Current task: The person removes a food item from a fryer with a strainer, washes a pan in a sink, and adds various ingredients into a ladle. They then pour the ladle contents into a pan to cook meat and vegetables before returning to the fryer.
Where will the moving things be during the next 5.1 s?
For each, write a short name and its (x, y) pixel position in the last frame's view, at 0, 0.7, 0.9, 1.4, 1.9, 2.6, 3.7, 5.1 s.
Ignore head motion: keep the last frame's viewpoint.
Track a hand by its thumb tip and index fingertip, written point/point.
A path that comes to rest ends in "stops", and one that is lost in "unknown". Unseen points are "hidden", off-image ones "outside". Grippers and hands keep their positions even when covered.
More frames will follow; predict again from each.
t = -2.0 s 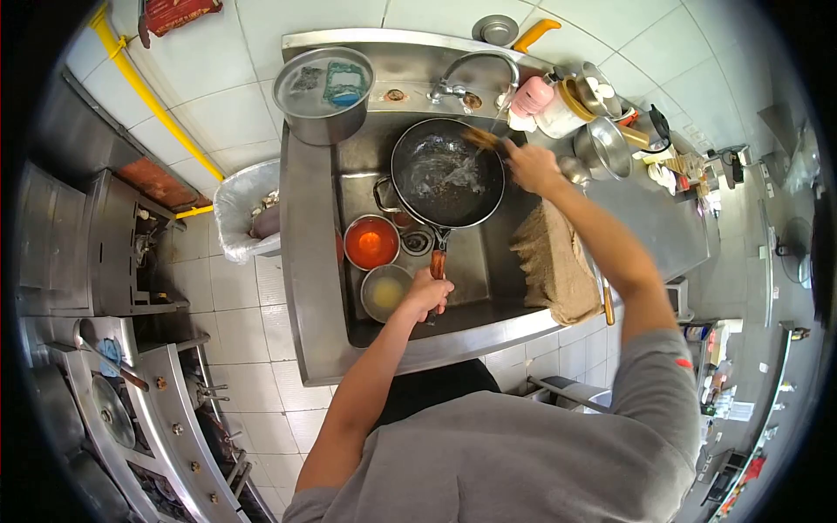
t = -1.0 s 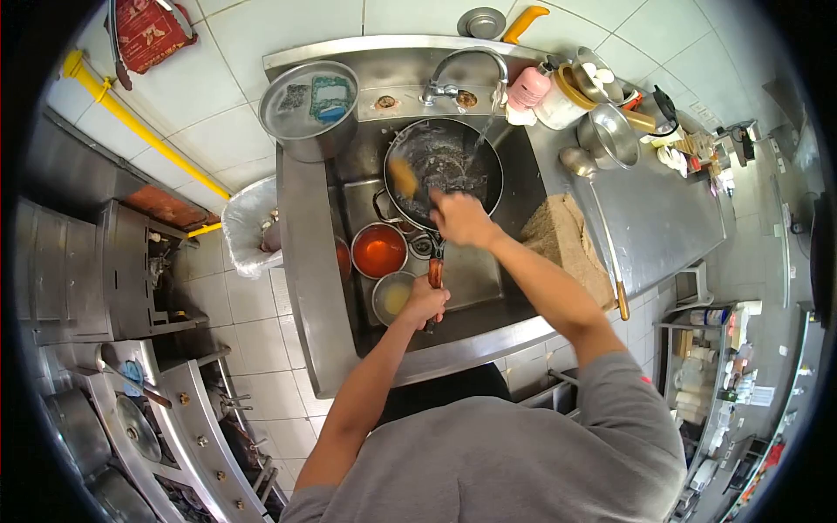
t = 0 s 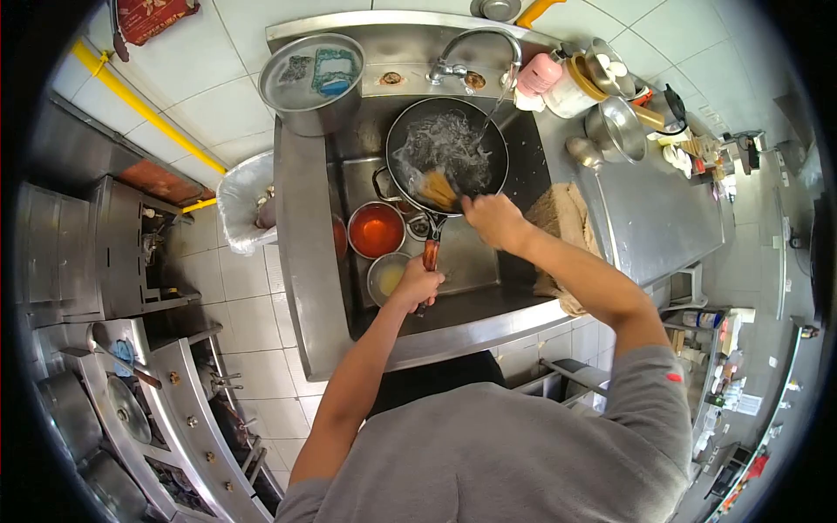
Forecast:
black pan with wooden handle: (447, 156) (448, 157) (441, 155) (460, 161) (464, 163) (410, 192) outside outside
bamboo scrubbing brush: (446, 194) (476, 204) (464, 203) (594, 213) (621, 231) (621, 231) hidden hidden
long metal ladle with wooden handle: (605, 212) (605, 212) (605, 212) (605, 212) (670, 217) (634, 207) (390, 394) outside
left hand: (444, 278)/(436, 271) (445, 279)/(438, 272) (450, 278)/(441, 274) (453, 276)/(438, 271) (481, 292)/(472, 293) (441, 342)/(427, 335) outside outside
right hand: (478, 208)/(473, 192) (489, 198)/(490, 198) (485, 196)/(493, 199) (597, 248)/(605, 234) (621, 246)/(625, 247) (576, 210)/(577, 216) (358, 405)/(355, 379) outside

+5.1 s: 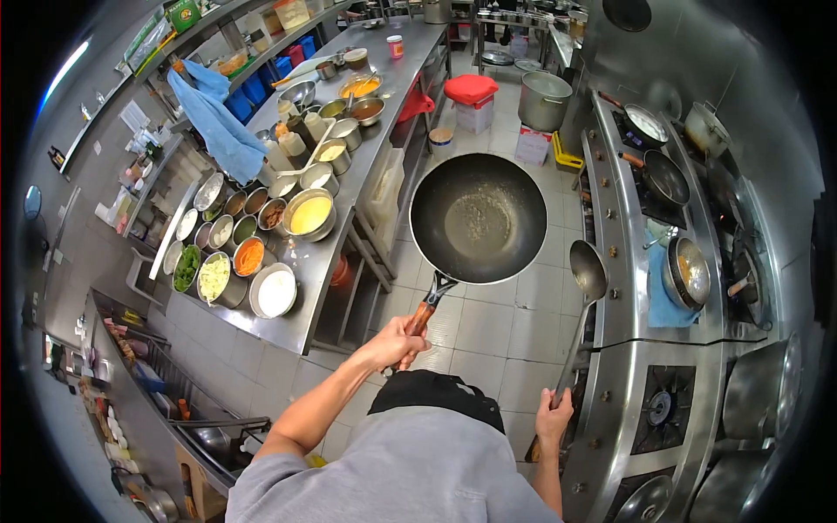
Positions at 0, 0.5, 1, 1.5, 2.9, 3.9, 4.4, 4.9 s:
black pan with wooden handle: (479, 218) (483, 183) (489, 185) (479, 190) (724, 343) (714, 290) (587, 133) (624, 64)
long metal ladle with wooden handle: (577, 337) (588, 346) (593, 345) (592, 344) (768, 442) (752, 331) (650, 156) (695, 88)
left hand: (429, 346)/(419, 338) (433, 330)/(421, 320) (428, 329)/(419, 322) (426, 331)/(415, 323) (625, 411)/(629, 396) (635, 380)/(631, 365) (535, 194)/(530, 184) (586, 86)/(580, 81)
right hand: (548, 390)/(554, 400) (560, 393)/(564, 401) (562, 391)/(564, 401) (557, 393)/(560, 402) (731, 486)/(737, 469) (733, 409)/(732, 395) (663, 204)/(652, 200) (698, 107)/(696, 107)

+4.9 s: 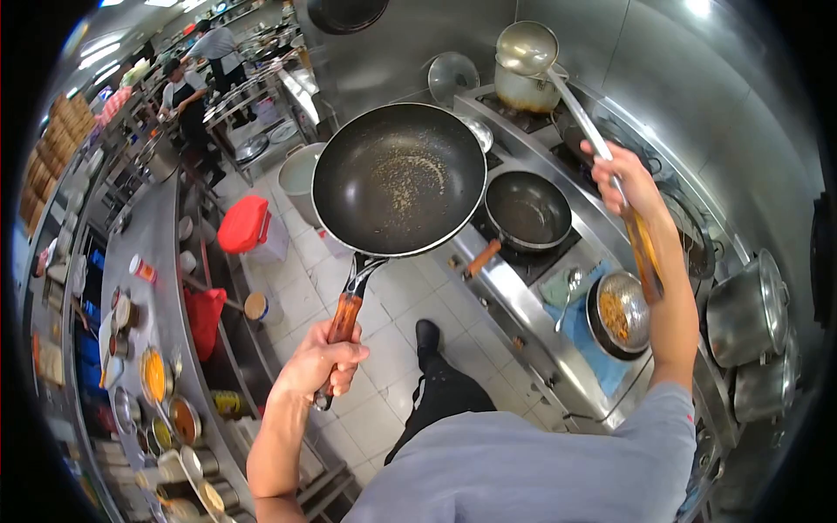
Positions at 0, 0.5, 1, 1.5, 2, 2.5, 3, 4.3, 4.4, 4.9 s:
black pan with wooden handle: (399, 180) (449, 70) (476, 76) (479, 77) (479, 69) (481, 74) (483, 77) (658, 412) (669, 430) (680, 434)
long metal ladle with wooden handle: (585, 124) (531, 60) (524, 58) (523, 53) (513, 80) (526, 67) (530, 56) (625, 515) outside outside
left hand: (366, 354)/(348, 344) (422, 125)/(414, 120) (447, 111)/(439, 106) (453, 107)/(445, 102) (453, 98)/(445, 94) (454, 104)/(448, 100) (457, 107)/(450, 103) (557, 451)/(561, 441) (584, 468)/(588, 459) (637, 474)/(636, 470)
right hand: (599, 162)/(585, 151) (532, 68)/(535, 77) (528, 56)/(527, 59) (533, 56)/(526, 59) (521, 95)/(521, 96) (528, 73)/(530, 79) (531, 54)/(529, 57) outside outside outside

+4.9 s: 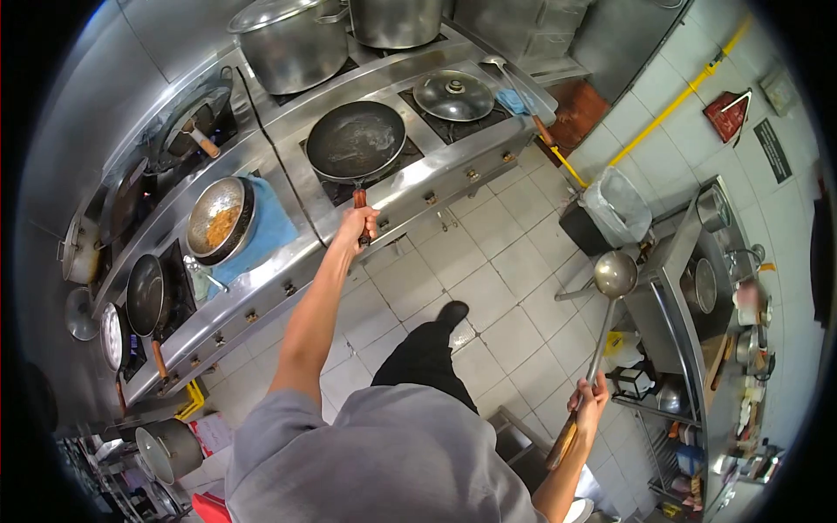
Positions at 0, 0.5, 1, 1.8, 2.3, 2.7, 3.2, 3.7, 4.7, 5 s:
bamboo scrubbing brush: hidden hidden (748, 316) (735, 352) (742, 298) (749, 337) (755, 300) (743, 363) hidden hidden
long metal ladle with wooden handle: (600, 343) (670, 304) (717, 314) (738, 298) (741, 302) (732, 291) (731, 289) (731, 294) (709, 278) (655, 283)
left hand: (374, 210)/(366, 212) (380, 218)/(388, 221) (484, 227)/(481, 227) (733, 312)/(729, 311) (736, 319)/(733, 315) (716, 301)/(723, 289) (715, 294)/(723, 285) (723, 318)/(719, 304) (680, 322)/(688, 297) (648, 335)/(643, 317)
right hand: (582, 381)/(592, 367) (649, 331)/(658, 331) (707, 323)/(705, 324) (725, 368)/(728, 371) (733, 315)/(736, 308) (741, 349)/(744, 347) (747, 321)/(751, 313) (745, 302)/(744, 300) (724, 274)/(724, 273) (687, 238)/(685, 238)

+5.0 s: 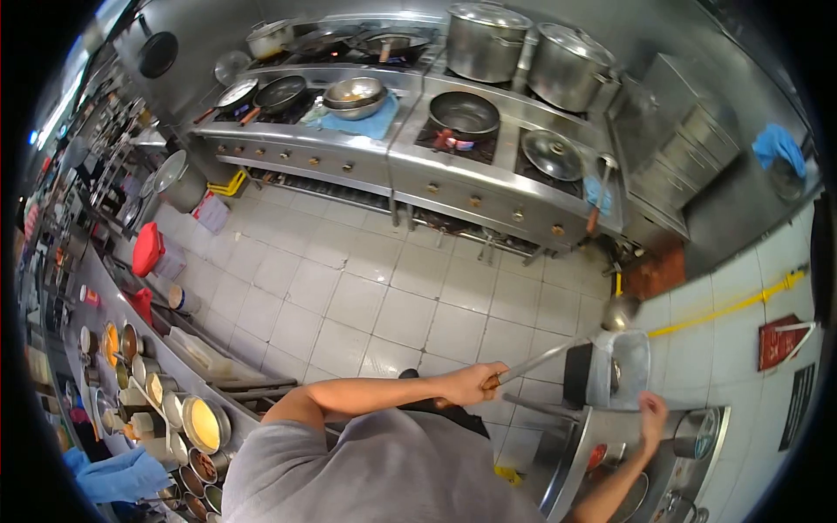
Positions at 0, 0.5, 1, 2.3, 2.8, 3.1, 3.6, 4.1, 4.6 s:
long metal ladle with wooden handle: (549, 354) (374, 232) (337, 220) (241, 241) (249, 241) (251, 241) (257, 240) (276, 231) (262, 197)
left hand: (497, 394)/(511, 376) (382, 278)/(387, 279) (330, 227)/(333, 234) (239, 258)/(238, 260) (247, 259)/(245, 260) (247, 259)/(245, 260) (252, 258)/(251, 260) (269, 248)/(269, 249) (271, 209)/(273, 214)
right hand: (640, 400)/(638, 401) (376, 257)/(379, 259) (332, 232)/(338, 240) (344, 167)/(354, 170) (343, 166)/(353, 169) (350, 167)/(355, 172) (366, 174)/(368, 180) (432, 187)/(432, 192) (276, 204)/(279, 210)

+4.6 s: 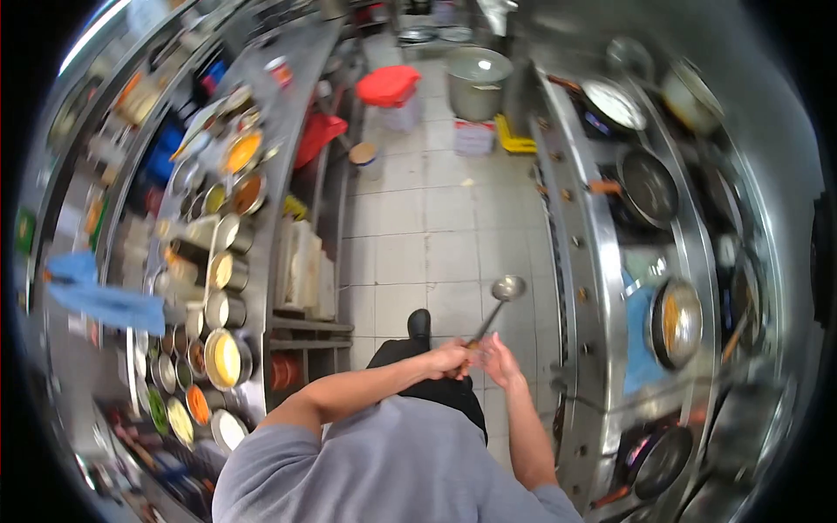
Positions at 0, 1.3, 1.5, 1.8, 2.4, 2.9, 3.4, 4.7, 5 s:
long metal ladle with wooden handle: (488, 322) (335, 152) (324, 146) (323, 137) (307, 139) (287, 148) (271, 156) (220, 236) (216, 251)
small metal seasoning spoon: hidden (216, 228) (215, 224) (208, 230) (195, 247) (193, 277) (201, 290) (214, 320) (194, 320)
left hand: (473, 357)/(470, 353) (228, 240)/(214, 236) (218, 225)/(216, 228) (201, 235)/(205, 237) (190, 243)/(192, 241) (185, 283)/(188, 283) (187, 305)/(191, 301) (198, 332)/(203, 329) (178, 339)/(182, 334)
right hand: (491, 338)/(486, 340) (356, 174)/(367, 173) (347, 168)/(358, 167) (344, 161)/(355, 160) (328, 161)/(338, 161) (308, 171)/(319, 170) (294, 178)/(306, 177) (237, 231)/(239, 238) (233, 246)/(235, 253)

